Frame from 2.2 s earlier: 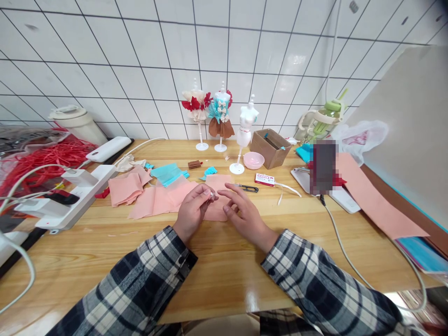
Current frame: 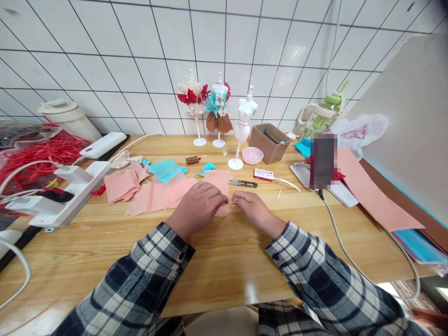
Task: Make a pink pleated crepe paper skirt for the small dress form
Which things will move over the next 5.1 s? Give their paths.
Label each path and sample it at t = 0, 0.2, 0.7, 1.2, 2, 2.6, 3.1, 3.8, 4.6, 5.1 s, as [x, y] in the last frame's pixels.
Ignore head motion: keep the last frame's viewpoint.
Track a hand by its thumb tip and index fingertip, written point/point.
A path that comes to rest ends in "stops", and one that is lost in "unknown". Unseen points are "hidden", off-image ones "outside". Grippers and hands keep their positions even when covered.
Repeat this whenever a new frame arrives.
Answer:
left hand: [224, 205]/[227, 205] [219, 197]/[221, 203] [224, 203]/[229, 205] [219, 197]/[222, 181] [223, 199]/[218, 177] [225, 206]/[231, 189] [229, 209]/[235, 192] stops
right hand: [235, 198]/[235, 208] [248, 183]/[241, 191] [228, 202]/[227, 202] [237, 187]/[247, 165] [241, 185]/[273, 153] [278, 141]/[287, 115] [280, 141]/[290, 117] [257, 172]/[259, 177] [252, 184]/[258, 187] [255, 183]/[259, 187]

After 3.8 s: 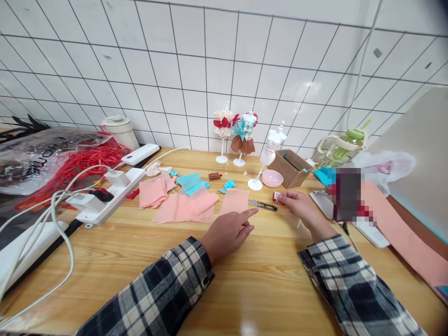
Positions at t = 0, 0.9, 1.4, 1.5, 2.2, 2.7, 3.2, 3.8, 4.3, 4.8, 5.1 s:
black thread snips: [263, 205] [263, 205] [263, 205] [263, 205] [263, 205] [263, 205] [263, 205] [263, 205] [263, 205] [271, 204] [275, 203]
left hand: [251, 228]/[257, 211] [252, 229]/[257, 213] [252, 229]/[257, 213] [252, 230]/[258, 213] [252, 230]/[258, 214] [253, 236]/[257, 222] [254, 237]/[257, 224] [272, 222]/[271, 207] [273, 222]/[270, 206] [272, 221]/[271, 207] [268, 215]/[272, 201]
right hand: [279, 195]/[280, 200] [272, 206]/[277, 209] [274, 205]/[278, 210] [275, 204]/[280, 210] [275, 207]/[279, 211] [273, 209]/[277, 203] [276, 202]/[277, 206] [274, 204]/[275, 206] [274, 205]/[277, 207] [280, 201]/[281, 206] [278, 201]/[275, 198]

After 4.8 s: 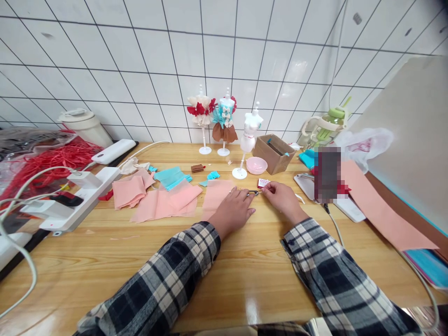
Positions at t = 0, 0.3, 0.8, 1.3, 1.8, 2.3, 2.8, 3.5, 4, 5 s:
pink crepe paper piece: [216, 198] [216, 198] [216, 198] [219, 203] [219, 204] [218, 203] [219, 204] [220, 205] [219, 206] [220, 209]
left hand: [255, 209]/[254, 195] [250, 204]/[255, 189] [211, 218]/[213, 218] [216, 229]/[214, 232] [213, 227]/[214, 231] [216, 226]/[214, 231] stops
right hand: [264, 189]/[265, 193] [261, 189]/[258, 186] [241, 203]/[238, 202] [229, 226]/[230, 227] stops

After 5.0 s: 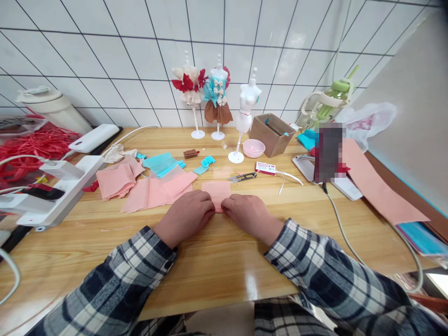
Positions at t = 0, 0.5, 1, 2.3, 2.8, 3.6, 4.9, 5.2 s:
pink crepe paper piece: [216, 195] [216, 197] [218, 200] [219, 208] [219, 209] [221, 210] [214, 190] [214, 187]
left hand: [213, 210]/[211, 214] [213, 209]/[212, 213] [213, 209]/[212, 214] [212, 209]/[212, 212] [213, 210]/[212, 213] [214, 210]/[211, 213] [222, 206]/[218, 187] [223, 212]/[219, 188]
right hand: [227, 208]/[227, 210] [226, 208]/[227, 211] [226, 208]/[227, 211] [228, 209]/[228, 212] [227, 209]/[228, 210] [230, 209]/[230, 211] [233, 191]/[232, 193] [234, 191]/[232, 194]

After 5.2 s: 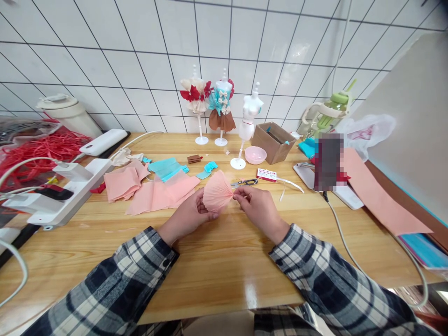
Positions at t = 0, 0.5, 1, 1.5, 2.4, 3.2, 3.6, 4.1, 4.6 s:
pink crepe paper piece: [217, 192] [210, 204] [218, 192] [222, 189] [217, 196] [210, 211] [210, 211] [208, 211] [208, 213]
left hand: [225, 217]/[221, 193] [205, 189]/[210, 189] [219, 214]/[219, 196] [215, 211]/[214, 193] [208, 197]/[204, 185] [216, 206]/[221, 209] stops
right hand: [236, 196]/[234, 199] [230, 202]/[229, 205] [237, 194]/[236, 196] [241, 191]/[238, 191] [235, 197]/[237, 200] [225, 209]/[222, 212] [223, 210]/[222, 209] [224, 211]/[220, 212] [225, 213]/[220, 213]

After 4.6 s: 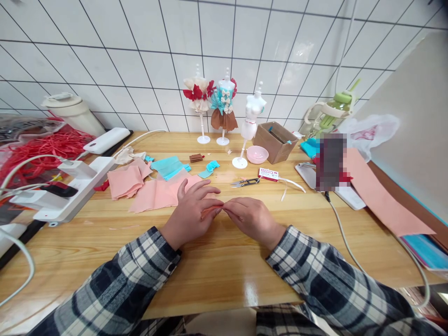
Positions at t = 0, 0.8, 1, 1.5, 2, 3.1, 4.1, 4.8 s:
pink crepe paper piece: [209, 212] [207, 214] [207, 214] [211, 218] [211, 214] [208, 208] [207, 210] [203, 206]
black thread snips: [246, 182] [246, 182] [245, 183] [243, 185] [232, 188] stops
small strip of tape: hidden hidden hidden hidden [263, 177] [224, 215] [224, 217] [224, 208]
left hand: [218, 207]/[223, 207] [216, 208]/[220, 214] [217, 209]/[221, 214] [220, 213]/[223, 218] [219, 211]/[223, 214] [218, 206]/[219, 208] [223, 208]/[224, 214] [219, 201]/[220, 203]
right hand: [227, 211]/[222, 211] [263, 180]/[257, 179] [259, 182]/[254, 180] [258, 184]/[257, 188] [258, 177]/[252, 175] [221, 213]/[218, 200] [220, 209]/[224, 203] [226, 209]/[225, 205]

